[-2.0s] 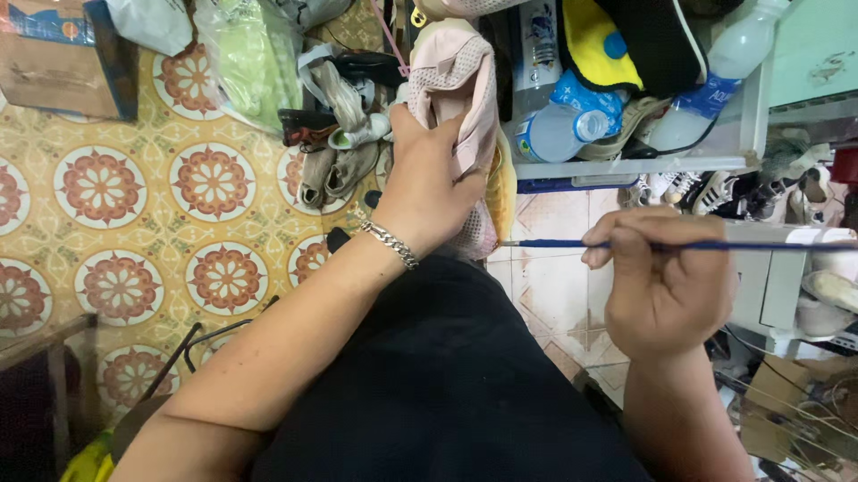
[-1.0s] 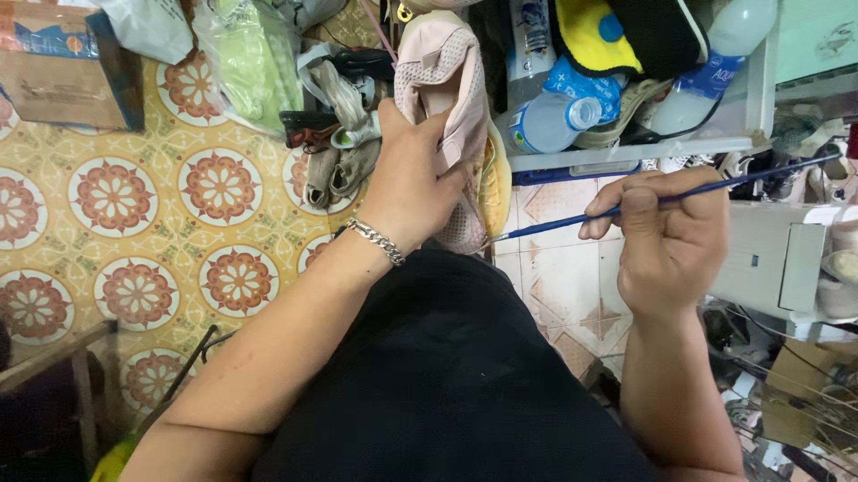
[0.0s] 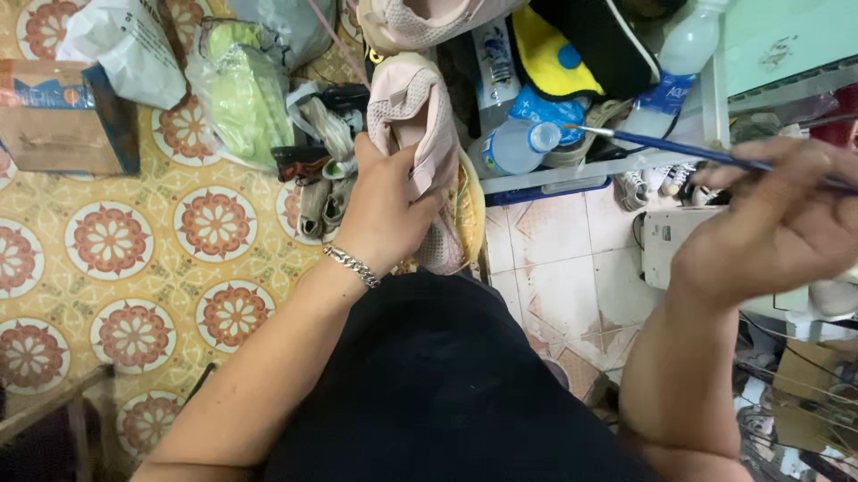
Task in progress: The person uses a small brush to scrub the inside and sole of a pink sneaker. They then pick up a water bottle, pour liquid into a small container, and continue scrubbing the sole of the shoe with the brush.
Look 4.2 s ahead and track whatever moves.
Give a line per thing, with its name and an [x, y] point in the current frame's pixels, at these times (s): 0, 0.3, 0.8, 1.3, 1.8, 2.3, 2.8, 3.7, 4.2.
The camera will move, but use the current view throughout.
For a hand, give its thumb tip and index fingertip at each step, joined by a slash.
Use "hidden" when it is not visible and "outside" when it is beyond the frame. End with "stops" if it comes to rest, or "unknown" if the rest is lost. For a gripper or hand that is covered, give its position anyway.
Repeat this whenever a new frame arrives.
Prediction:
thin blue paintbrush: [731, 161] [670, 128] [714, 122] [724, 163] [635, 217] [643, 247] [555, 176] [719, 166] [609, 120]
left hand: [435, 194]/[427, 175] [435, 196]/[433, 165] [435, 194]/[432, 164] [440, 189]/[432, 168] [443, 189]/[434, 167] [438, 197]/[431, 162] [440, 192]/[435, 158] [440, 179]/[438, 161] [432, 191]/[434, 166]
right hand: [818, 155]/[797, 150] [610, 118]/[617, 116] [733, 86]/[737, 98] [816, 156]/[762, 161] [599, 204]/[607, 204] [596, 225]/[611, 234] [527, 175]/[526, 169] [792, 160]/[785, 153] [569, 122]/[574, 115]

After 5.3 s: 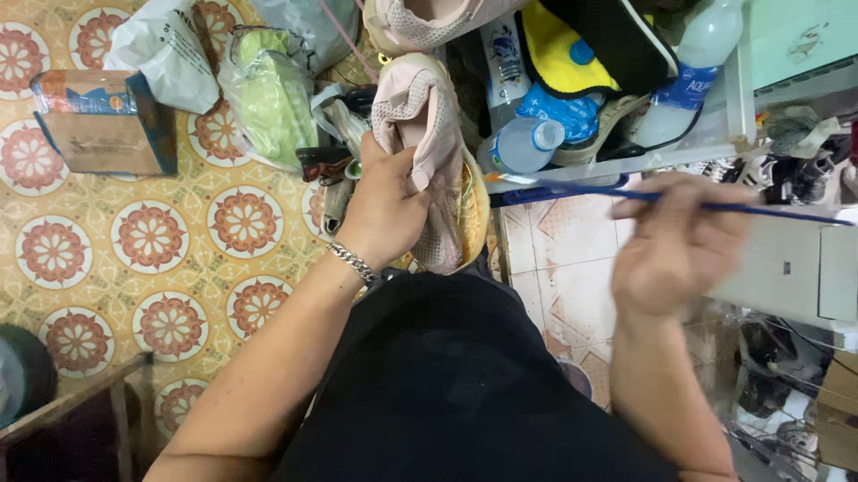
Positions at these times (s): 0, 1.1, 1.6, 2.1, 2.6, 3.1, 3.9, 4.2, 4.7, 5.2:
thin blue paintbrush: [670, 199] [597, 245] [596, 266] [595, 273] [604, 266] [608, 264] [708, 172] [620, 112] [710, 118] [712, 157]
left hand: [435, 178]/[442, 162] [439, 180]/[440, 152] [441, 176]/[441, 147] [442, 177]/[442, 149] [442, 181]/[440, 152] [441, 180]/[441, 149] [446, 185]/[434, 183] [446, 186]/[440, 174] [438, 186]/[437, 179] [440, 184]/[425, 182]
right hand: [691, 185]/[699, 186] [589, 230]/[597, 239] [588, 249]/[593, 261] [575, 253]/[579, 261] [585, 245]/[591, 252] [587, 243]/[592, 248] [756, 162]/[767, 161] [579, 111]/[582, 109] [746, 79]/[757, 92] [806, 151]/[768, 152]

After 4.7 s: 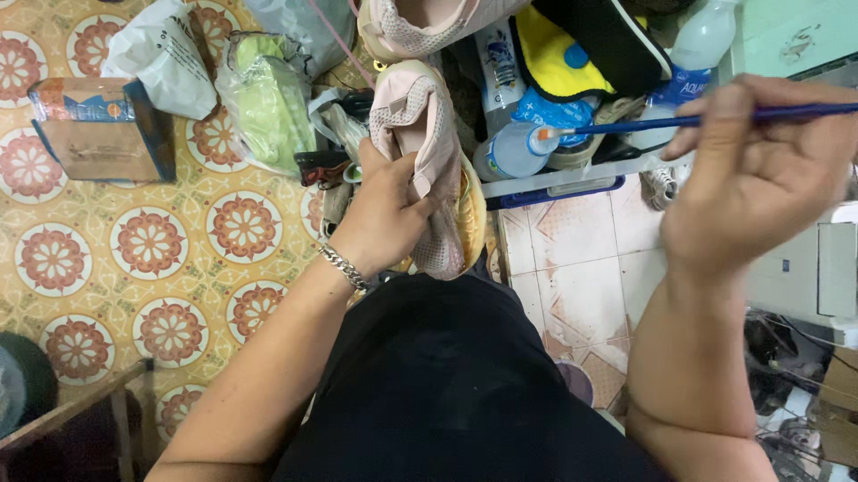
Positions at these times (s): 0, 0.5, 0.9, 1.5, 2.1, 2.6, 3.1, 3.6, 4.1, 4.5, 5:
thin blue paintbrush: [704, 120] [707, 158] [595, 204] [614, 235] [605, 238] [597, 228] [596, 234] [608, 248] [603, 246] [624, 257] [623, 254]
left hand: [436, 189]/[435, 183] [437, 188]/[423, 186] [436, 183]/[437, 157] [439, 183]/[437, 175] [439, 182]/[435, 181] [437, 184]/[441, 159] [441, 183]/[438, 173] stops
right hand: [739, 82]/[749, 94] [800, 152]/[763, 153] [615, 193]/[617, 193] [610, 218]/[627, 223] [604, 223]/[620, 231] [606, 217]/[608, 223] [603, 225]/[618, 232] [610, 233]/[630, 239] [604, 227]/[612, 241] [621, 232]/[626, 251] [617, 234]/[626, 247]

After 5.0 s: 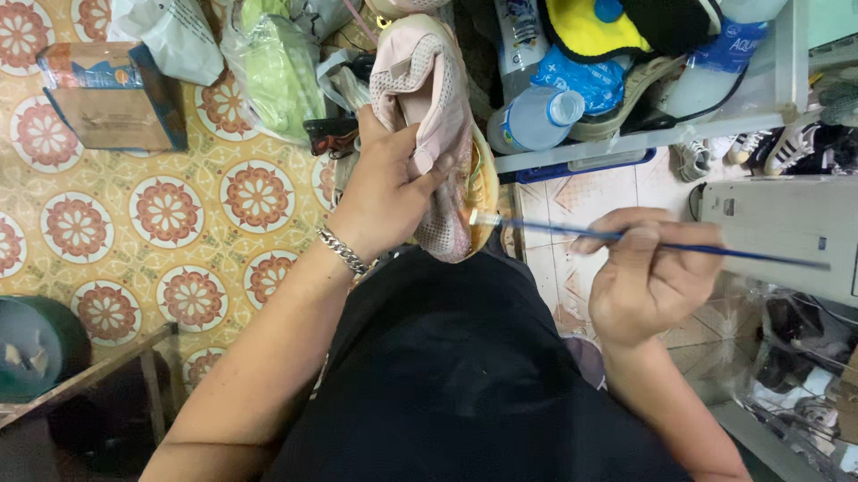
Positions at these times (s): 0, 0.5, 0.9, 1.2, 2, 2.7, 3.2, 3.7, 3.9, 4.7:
thin blue paintbrush: [649, 242] [752, 153] [625, 72] [735, 65] [705, 160] [670, 257] [661, 245] [659, 255] [656, 239] [668, 254]
right hand: [644, 220]/[652, 235] outside/[838, 141] [575, 82]/[582, 69] [668, 54]/[679, 49] [782, 132]/[760, 135] [641, 239]/[659, 249] [658, 223]/[670, 228] [650, 231]/[671, 240] [643, 216]/[657, 224] [625, 230]/[631, 241]

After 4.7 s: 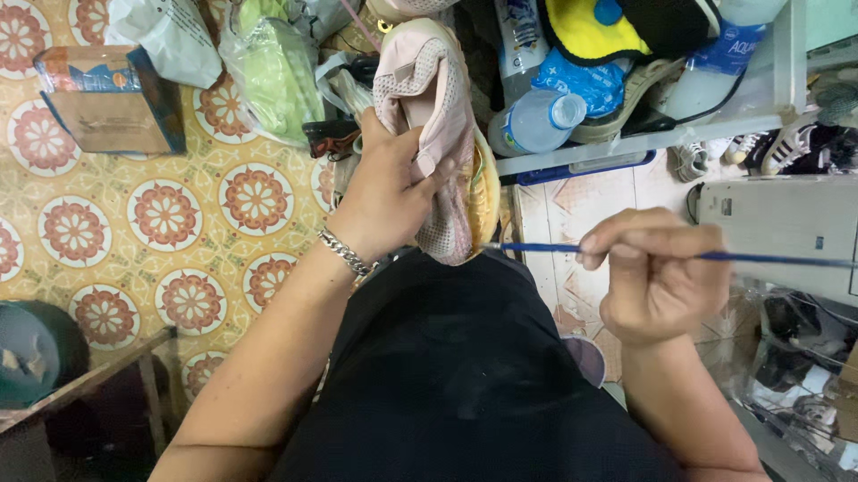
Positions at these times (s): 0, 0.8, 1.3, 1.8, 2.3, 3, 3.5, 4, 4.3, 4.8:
pink mesh sneaker: [434, 141] [437, 147] [433, 157] [391, 184] outside outside stops
thin blue paintbrush: [670, 254] [644, 256] [652, 256] outside outside [765, 148] [673, 71] [657, 49] [686, 91] [612, 149]
blue bottle cap: [607, 11] [607, 11] [607, 11] [607, 11] [607, 11] [607, 11] [607, 11] [600, 8] [620, 78] [552, 118]
left hand: [445, 161]/[435, 160] [451, 169]/[446, 133] [444, 170]/[446, 143] [411, 191]/[418, 177] outside [570, 105]/[581, 33] [543, 163]/[547, 84] [537, 165]/[546, 90] stops
right hand: [627, 230]/[633, 242] [609, 222]/[612, 240] [607, 240]/[614, 245] outside outside/[842, 208] [728, 125]/[738, 135] [594, 19]/[613, 11] [598, 11]/[607, 10] [614, 97]/[633, 59] [558, 129]/[548, 97]

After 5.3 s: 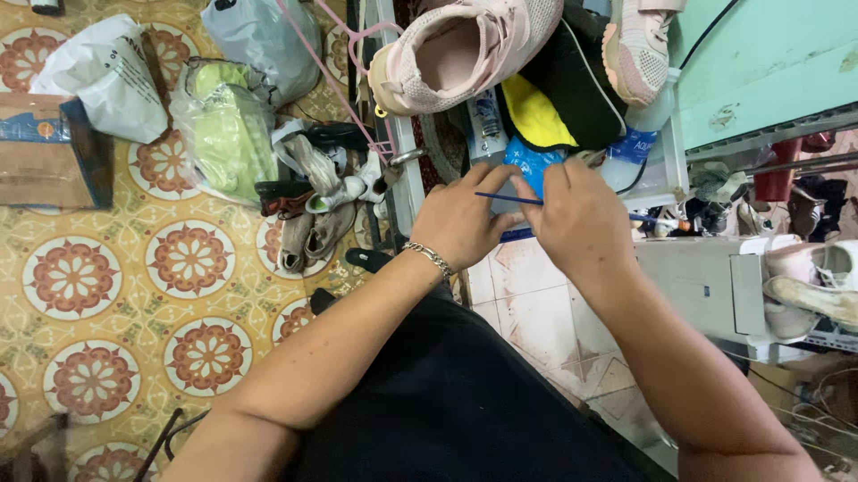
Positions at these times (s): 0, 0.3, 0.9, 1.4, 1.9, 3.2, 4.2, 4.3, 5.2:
thin blue paintbrush: [579, 209] [586, 222] [584, 221] [569, 228] [571, 226] [748, 160] [630, 245] [614, 233] [544, 226]
small clear plastic bottle: [509, 199] [511, 199] [514, 197] [511, 201] [513, 197] [672, 162] [667, 187] stops
blue bottle cap: [532, 190] [531, 191] [534, 188] [528, 189] [523, 189] [654, 130] [650, 182] stops
Aquafina bottle with white cap: [637, 139] [637, 139] [637, 139] [637, 139] [637, 139] [697, 144] [545, 213] [530, 201] [479, 204]
left hand: [514, 215]/[516, 168] [514, 220]/[518, 170] [514, 220]/[518, 172] [511, 221]/[520, 174] [516, 225]/[516, 178] [675, 171]/[651, 122] [558, 231]/[558, 172] [532, 214]/[539, 170] [496, 231]/[496, 185]
right hand: [518, 185]/[552, 183] [542, 216]/[527, 168] [531, 217]/[531, 165] [536, 210]/[529, 176] [532, 206]/[533, 184] [698, 136]/[773, 116] [557, 231]/[585, 195] [541, 211]/[572, 179] [490, 212]/[485, 178]

